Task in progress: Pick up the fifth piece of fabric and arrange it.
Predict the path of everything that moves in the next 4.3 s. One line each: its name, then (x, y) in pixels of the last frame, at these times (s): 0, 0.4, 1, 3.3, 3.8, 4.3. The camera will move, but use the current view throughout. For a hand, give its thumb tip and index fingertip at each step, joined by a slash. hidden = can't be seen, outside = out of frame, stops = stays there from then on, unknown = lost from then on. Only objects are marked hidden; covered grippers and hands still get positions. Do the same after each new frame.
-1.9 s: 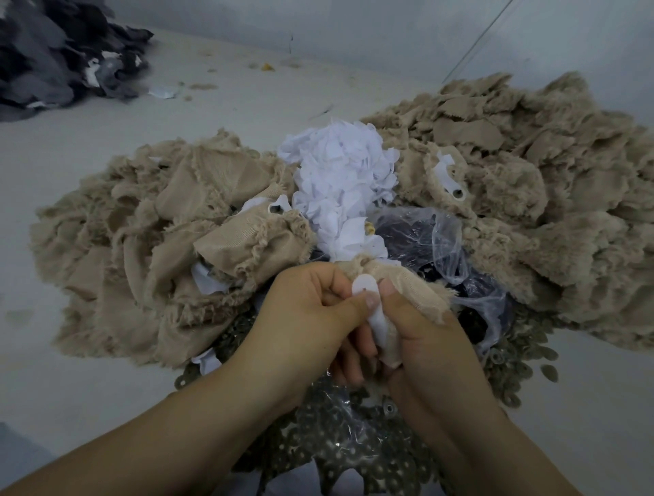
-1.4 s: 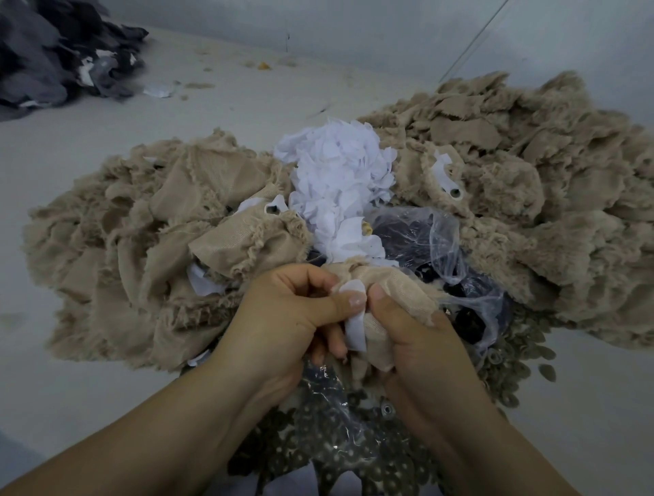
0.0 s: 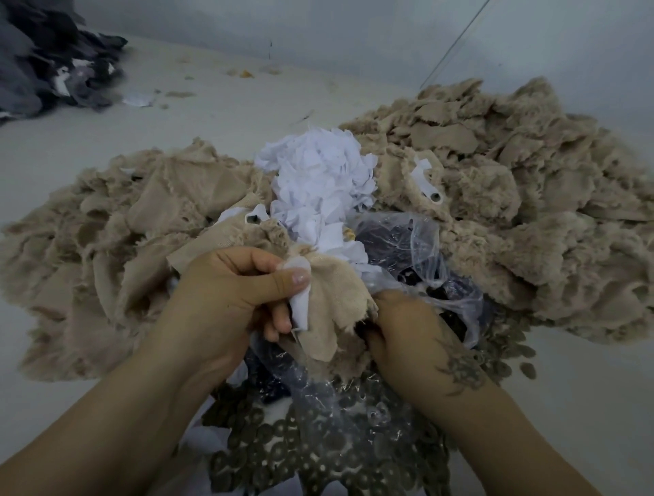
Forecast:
tan plush fabric piece: (329, 307) (316, 293) (299, 299) (401, 315) (386, 305) (394, 303)
white fabric label: (299, 292) (277, 273) (266, 289) (355, 327) (344, 327) (354, 324)
clear plastic bag: (409, 286) (406, 284) (395, 278) (401, 248) stops
left hand: (305, 280)/(295, 284) (290, 251)/(275, 262) (278, 278)/(262, 276) (372, 299)/(344, 302) (357, 289)/(331, 298) (347, 292)/(346, 300)
right hand: (359, 318)/(346, 306) (364, 337)/(340, 311) (354, 327)/(358, 319) unknown

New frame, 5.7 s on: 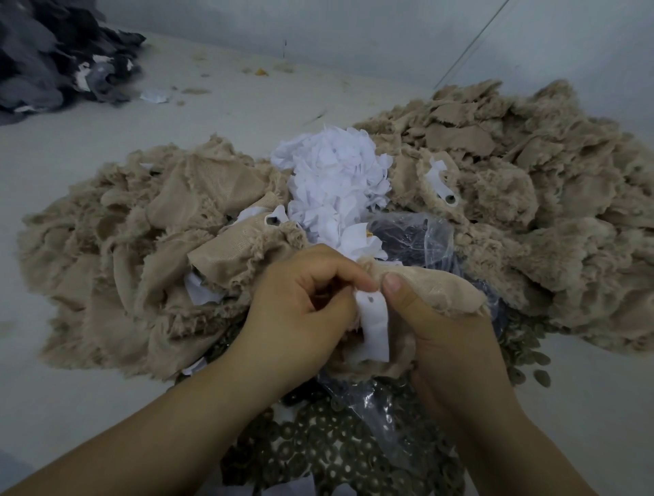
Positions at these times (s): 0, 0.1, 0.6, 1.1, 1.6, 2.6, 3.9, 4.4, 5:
tan plush fabric piece: (417, 302) (416, 302) (417, 301) (413, 300) (406, 301) stops
white fabric label: (374, 324) (378, 326) (375, 333) (374, 337) (372, 345) (378, 349) (382, 353) stops
left hand: (356, 288)/(377, 285) (363, 292)/(377, 290) (371, 299)/(372, 290) (358, 281)/(364, 277) (383, 293)/(365, 282) (360, 286)/(358, 284) (368, 298)/(372, 288) (364, 294)/(365, 290) (378, 301)/(377, 298)
right hand: (389, 278)/(380, 270) (390, 279)/(378, 269) (385, 281)/(378, 283) (389, 283)/(378, 276) (381, 293)/(374, 307) (383, 291)/(370, 294) (378, 285)/(375, 306) (375, 293)/(371, 293) (380, 294)/(372, 300)

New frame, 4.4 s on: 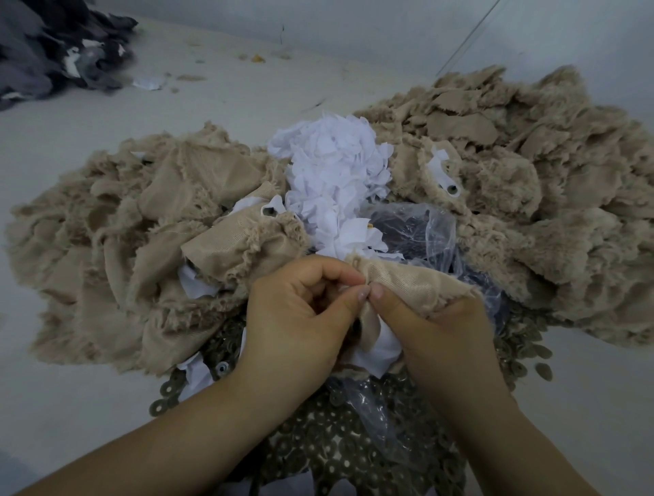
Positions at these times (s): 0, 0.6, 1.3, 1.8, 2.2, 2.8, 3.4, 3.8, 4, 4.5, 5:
tan plush fabric piece: (405, 292) (406, 297) (404, 296) (398, 298) (388, 308) (385, 307) (383, 306) (387, 289) (385, 285) (394, 287) (396, 289)
white fabric label: (381, 349) (383, 350) (383, 349) (382, 348) (383, 353) (383, 348) (382, 344) (380, 322) (371, 315) (383, 334) (381, 334)
left hand: (363, 287)/(365, 284) (379, 294)/(377, 291) (372, 300)/(371, 294) (362, 296)/(355, 288) (369, 284)/(369, 298) (363, 275)/(361, 301) (358, 263)/(356, 296) (361, 271)/(354, 286) (354, 265)/(347, 281) (373, 276)/(361, 288) (370, 278)/(359, 297)
right hand: (376, 286)/(371, 287) (381, 287)/(372, 294) (376, 283)/(379, 302) (381, 286)/(369, 300) (367, 283)/(353, 323) (378, 286)/(339, 281) (378, 276)/(336, 269) (413, 288)/(351, 263) (400, 293)/(347, 260) unknown

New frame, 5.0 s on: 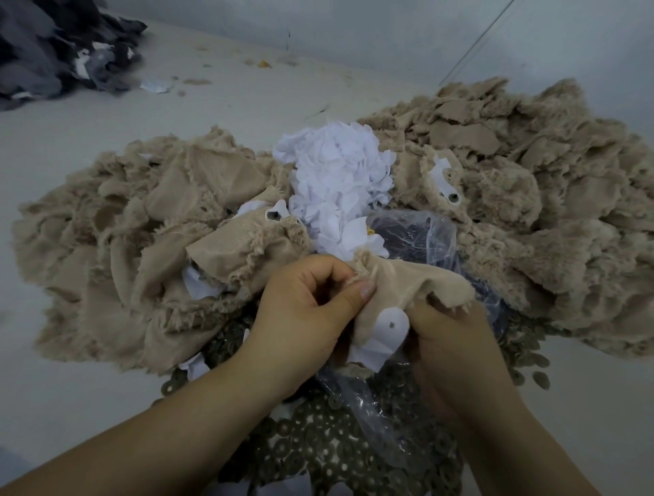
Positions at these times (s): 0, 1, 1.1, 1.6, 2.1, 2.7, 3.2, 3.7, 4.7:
tan plush fabric piece: (396, 295) (403, 299) (413, 294) (405, 305) (403, 307) (405, 306) (404, 306) (405, 308) (395, 310)
white fabric label: (381, 339) (386, 356) (397, 351) (369, 320) (369, 324) (376, 327) (370, 327) (373, 328) (365, 336)
left hand: (371, 283)/(361, 301) (355, 297)/(355, 298) (382, 323)/(378, 319) (376, 299)/(371, 307) (375, 310)/(365, 305) (381, 296)/(377, 304) (374, 296)/(366, 300) (365, 292)/(362, 300) (357, 307)/(375, 287)
right hand: (383, 302)/(384, 298) (378, 297)/(373, 292) (369, 303)/(370, 314) (376, 300)/(373, 297) (369, 294)/(399, 327) (378, 289)/(404, 330) (367, 296)/(378, 316) (380, 292)/(373, 292) (379, 300)/(370, 291)

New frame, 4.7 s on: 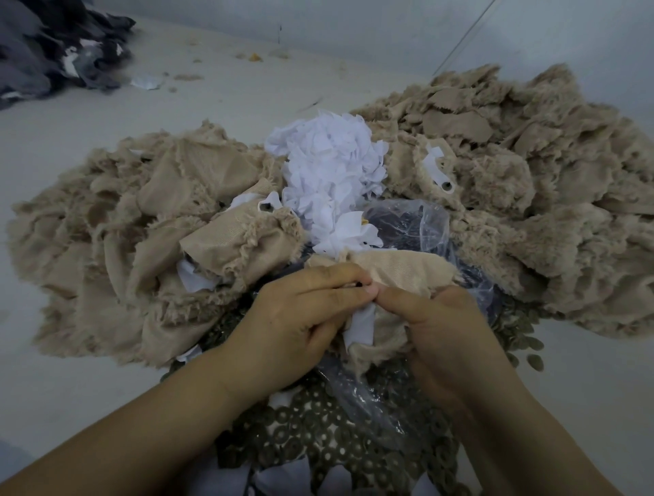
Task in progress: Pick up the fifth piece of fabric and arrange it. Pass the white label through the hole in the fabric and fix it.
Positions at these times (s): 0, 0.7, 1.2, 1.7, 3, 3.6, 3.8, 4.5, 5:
tan plush fabric piece: (388, 297) (344, 290) (350, 310) (356, 336) (358, 339) (351, 336) (357, 335) (265, 181) (265, 181)
white fabric label: (360, 323) (328, 289) (332, 315) (334, 346) (359, 316) (353, 318) (357, 314) (241, 177) (241, 177)
clear plastic bag: (417, 237) (417, 237) (417, 237) (401, 354) (381, 357) stops
black plastic safety eye: (360, 284) (320, 240) (330, 269) (340, 295) (342, 265) (349, 270) (351, 271) (247, 154) (247, 154)
small olive washer: hidden hidden hidden hidden (347, 271) (306, 225) (293, 210) (248, 158) (248, 158)
left hand: (351, 295)/(368, 275) (295, 257)/(317, 244) (310, 285)/(333, 275) (319, 300)/(351, 297) (350, 280)/(339, 268) (347, 269)/(342, 262) (345, 264)/(338, 269) unknown

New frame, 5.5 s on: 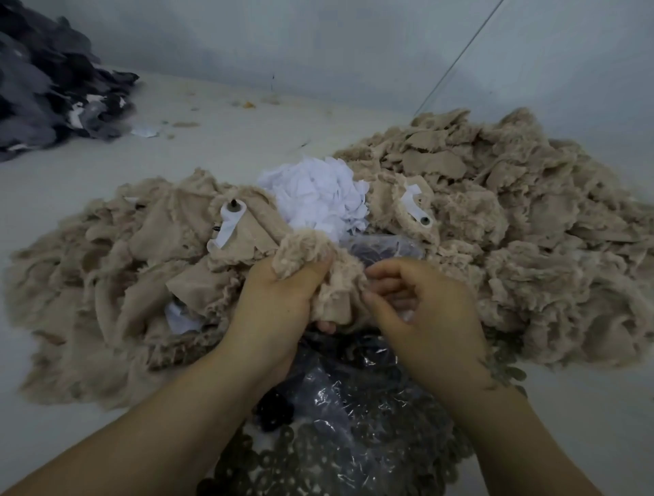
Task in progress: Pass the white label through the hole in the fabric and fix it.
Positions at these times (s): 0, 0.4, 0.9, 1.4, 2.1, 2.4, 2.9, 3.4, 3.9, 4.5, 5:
tan plush fabric piece: (325, 274) (339, 259) (310, 291) (354, 331) (345, 310) (335, 327) (331, 335) (328, 342) (318, 338) (326, 337) (326, 343)
clear plastic bag: (358, 373) (358, 373) (358, 373) (358, 373) (358, 373) (358, 373) (358, 373) (358, 373) (379, 349) (387, 360) (386, 359)
left hand: (328, 249)/(345, 267) (342, 258)/(360, 285) (292, 226)/(278, 292) (348, 266)/(345, 267) (351, 288)/(322, 288) (332, 273)/(339, 292) (330, 278)/(332, 293) (341, 295)/(331, 306) (323, 296)/(323, 298) (336, 296)/(333, 298) (337, 300)/(334, 302)
right hand: (361, 295)/(362, 270) (330, 328)/(335, 292) (329, 315)/(340, 250) (360, 283)/(339, 276) (369, 291)/(329, 280) (357, 280)/(327, 283) (339, 289)/(317, 280) (338, 296)/(311, 294) (410, 267)/(401, 279) (404, 307)/(399, 300) (408, 317)/(401, 309)

